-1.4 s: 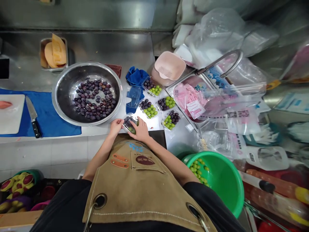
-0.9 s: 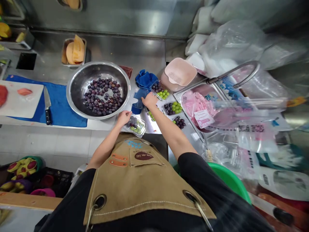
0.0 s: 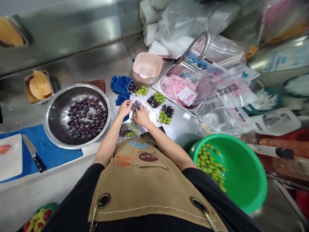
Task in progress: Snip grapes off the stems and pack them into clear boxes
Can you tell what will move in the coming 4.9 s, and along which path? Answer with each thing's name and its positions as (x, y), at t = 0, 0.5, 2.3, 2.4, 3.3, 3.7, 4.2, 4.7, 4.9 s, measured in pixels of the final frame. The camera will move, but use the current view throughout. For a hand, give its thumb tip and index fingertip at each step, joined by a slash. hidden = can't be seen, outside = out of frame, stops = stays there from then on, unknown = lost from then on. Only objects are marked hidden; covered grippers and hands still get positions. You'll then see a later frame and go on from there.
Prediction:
clear box of grapes: (166, 114) (166, 114) (168, 116) (169, 117) (173, 118) (172, 118) (175, 123) stops
clear plastic lid: hidden hidden hidden (236, 115) (169, 117) (169, 117) (172, 122) stops
left hand: (131, 102)/(131, 102) (132, 113)/(130, 108) (159, 120)/(157, 116) (161, 122)/(158, 118) unknown
right hand: (132, 115)/(134, 110) (138, 121)/(136, 109) unknown

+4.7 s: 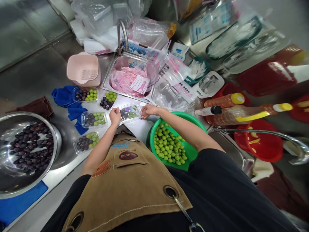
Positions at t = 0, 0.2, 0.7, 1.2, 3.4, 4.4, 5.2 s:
clear plastic lid: hidden hidden hidden hidden (196, 79) (123, 103) (110, 97)
left hand: (117, 108)/(119, 111) (118, 109)/(120, 112) (110, 107)/(109, 104) (106, 104)/(102, 100) (108, 103)/(103, 97) (126, 109)/(119, 106) (110, 108)/(112, 106)
right hand: (136, 116)/(141, 112) (138, 118)/(142, 115) (160, 104)/(171, 95) (164, 104)/(173, 95) (191, 84)/(192, 84) (191, 106)/(191, 108) (119, 94)/(112, 91)

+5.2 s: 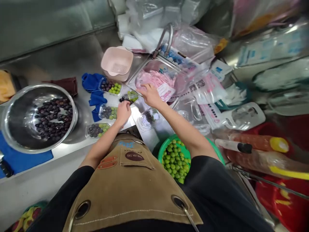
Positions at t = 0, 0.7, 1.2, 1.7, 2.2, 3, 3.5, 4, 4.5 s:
clear box of grapes: (129, 98) (129, 98) (130, 96) (122, 100) (115, 102) (111, 109) (110, 112) (107, 110) (105, 108)
clear plastic lid: (131, 96) (129, 97) (130, 96) (121, 100) (114, 101) (110, 108) hidden hidden hidden
clear plastic lid: hidden hidden hidden hidden hidden hidden (145, 118) (141, 116) (132, 118)
left hand: (128, 106)/(130, 105) (123, 100)/(119, 99) (119, 94)/(121, 94) (112, 97)/(113, 97) (104, 102)/(103, 101) (101, 109)/(97, 113) (103, 113)/(98, 116) (118, 114)/(114, 108) (131, 128)/(130, 103)
right hand: (141, 96)/(135, 91) (136, 97)/(137, 90) (138, 92)/(139, 89) (130, 97)/(135, 94) (122, 101)/(131, 102) (117, 105)/(123, 107) (144, 125)/(143, 108) (142, 126)/(139, 106) (128, 133)/(128, 105)

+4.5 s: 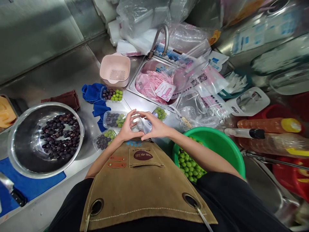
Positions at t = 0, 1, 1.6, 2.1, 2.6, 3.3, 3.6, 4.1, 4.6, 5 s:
clear box of grapes: (112, 95) (112, 95) (112, 95) (112, 95) (112, 95) (114, 98) (116, 97) (121, 106) (119, 116) (119, 118)
clear plastic lid: (142, 124) (138, 129) (139, 129) (135, 128) (94, 61) (114, 97) (116, 96) (120, 106) (119, 117) (118, 119)
left hand: (144, 136)/(137, 110) (140, 123)/(132, 117) (141, 121)/(137, 119) (144, 116)/(144, 117) (95, 64)/(92, 65) (102, 91)/(104, 94) (101, 88)/(103, 100) (107, 97)/(109, 102) (105, 105)/(105, 111) (105, 108)/(105, 112)
right hand: (141, 141)/(136, 112) (148, 139)/(136, 119) (150, 113)/(143, 118) (144, 111)/(140, 115) (141, 102)/(144, 100) (123, 93)/(125, 94) (126, 89)/(130, 95) (132, 100)/(136, 105) (125, 117)/(134, 117) (127, 112)/(132, 118)

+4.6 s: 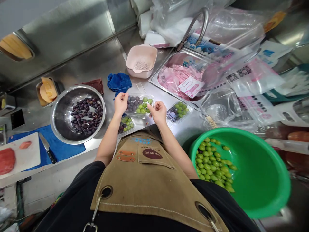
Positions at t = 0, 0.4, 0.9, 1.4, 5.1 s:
clear box of grapes: (177, 111) (177, 111) (175, 111) (174, 99) hidden
left hand: (128, 93)/(127, 98) (128, 95)/(127, 100) (123, 100)/(123, 102) (116, 129)/(113, 129) unknown
right hand: (146, 104)/(155, 107) (149, 100)/(152, 108) (169, 105)/(174, 107) (178, 99)/(177, 101) unknown

